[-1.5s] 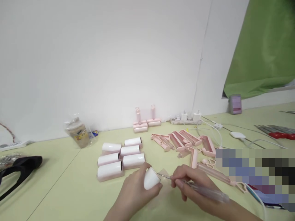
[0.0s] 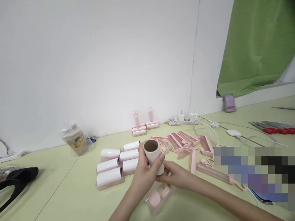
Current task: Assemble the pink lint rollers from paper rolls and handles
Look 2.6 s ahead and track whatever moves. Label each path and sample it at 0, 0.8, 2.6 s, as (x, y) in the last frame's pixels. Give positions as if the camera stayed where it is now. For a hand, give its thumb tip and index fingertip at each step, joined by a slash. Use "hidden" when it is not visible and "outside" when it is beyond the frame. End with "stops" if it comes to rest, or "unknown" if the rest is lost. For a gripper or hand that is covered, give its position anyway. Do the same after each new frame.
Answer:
clear-handled screwdriver: (191, 148) (195, 151) (206, 173)
white paper roll: (153, 157) (167, 189) (101, 192)
translucent roller cover: (159, 199) (173, 194) hidden
pink roller frame: (193, 162) (193, 162) (163, 179)
pink heart-loop handle cap: (236, 183) hidden (195, 164)
left hand: (159, 153)/(151, 144) (176, 211)/(167, 179) (172, 179)/(164, 185)
right hand: (157, 180)/(156, 173) (188, 146)/(188, 156) (194, 168)/(190, 161)

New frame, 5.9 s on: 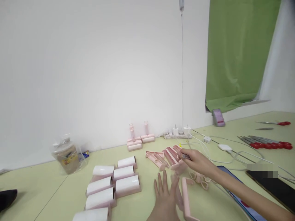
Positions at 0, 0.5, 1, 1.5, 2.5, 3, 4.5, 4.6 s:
clear-handled screwdriver: (185, 157) (159, 141) (140, 130) (173, 187) (225, 202) outside hidden (187, 202)
translucent pink handle tube: (178, 193) (174, 183) (171, 175) stops
pink lint roller frame with handle: (134, 142) (134, 142) (137, 137) (164, 198) outside outside (174, 200) (172, 201)
white paper roll: (135, 147) (135, 147) (135, 143) (165, 211) outside outside (163, 199) (161, 200)
translucent roller cover: hidden hidden hidden (166, 220) (159, 208) stops
right hand: (181, 155)/(183, 162) (136, 137)/(138, 135) (135, 132)/(137, 131) (164, 189)/(168, 191) (203, 190)/(195, 193) outside unknown

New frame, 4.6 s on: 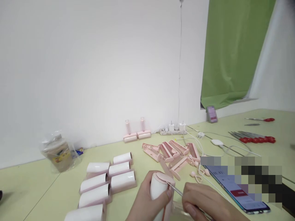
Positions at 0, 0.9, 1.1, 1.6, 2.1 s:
clear-handled screwdriver: (183, 197) (177, 191) (197, 187) (201, 184) (185, 204)
pink lint roller frame with handle: (169, 196) (171, 195) (188, 195) (196, 192) (187, 180)
white paper roll: (158, 195) (160, 196) (175, 198) (152, 200) (139, 213)
left hand: (172, 189)/(167, 180) (170, 177)/(161, 176) (180, 175)/(169, 174) (148, 167)/(147, 174) (148, 181)/(146, 190)
right hand: (188, 206)/(190, 217) (177, 196)/(173, 197) (187, 175)/(184, 177) (191, 173)/(191, 178) (171, 199)/(177, 217)

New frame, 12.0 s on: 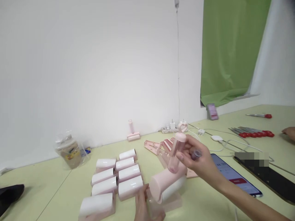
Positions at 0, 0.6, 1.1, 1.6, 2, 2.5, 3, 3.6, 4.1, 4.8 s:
clear-handled screwdriver: (196, 155) (214, 165) (233, 175) (204, 195) (193, 196) (180, 186) (188, 156) (198, 179) (180, 160) (176, 151)
pink lint roller frame with handle: (168, 178) (167, 190) (166, 200) (174, 194) (172, 193) (173, 190) (177, 157) (177, 150) stops
white paper roll: (173, 188) (163, 195) (156, 200) (165, 194) (164, 192) (161, 189) (147, 183) (152, 190) (169, 172) (159, 167)
translucent roller cover: (166, 204) (166, 198) (165, 192) stops

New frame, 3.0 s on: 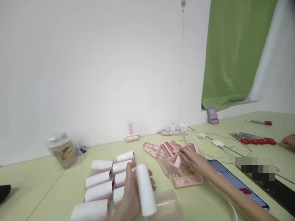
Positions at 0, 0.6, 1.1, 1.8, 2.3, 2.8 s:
clear-handled screwdriver: (190, 161) (204, 189) (183, 166) (178, 156) (193, 143) (186, 156)
pink lint roller frame with handle: (178, 161) (178, 154) stops
white paper roll: (146, 190) (150, 196) (171, 178) (161, 172) (167, 214) (133, 210)
translucent roller cover: (165, 204) (165, 204) (165, 204) (165, 204) (166, 210) outside
left hand: (138, 162)/(148, 168) (162, 189)/(151, 190) (180, 181)/(172, 167) (168, 175)/(161, 156) outside/(181, 199) (129, 214)/(142, 194)
right hand: (181, 154)/(180, 155) (189, 187)/(191, 203) (166, 168)/(173, 165) (172, 157)/(172, 162) (189, 145)/(191, 150) (180, 156)/(185, 160)

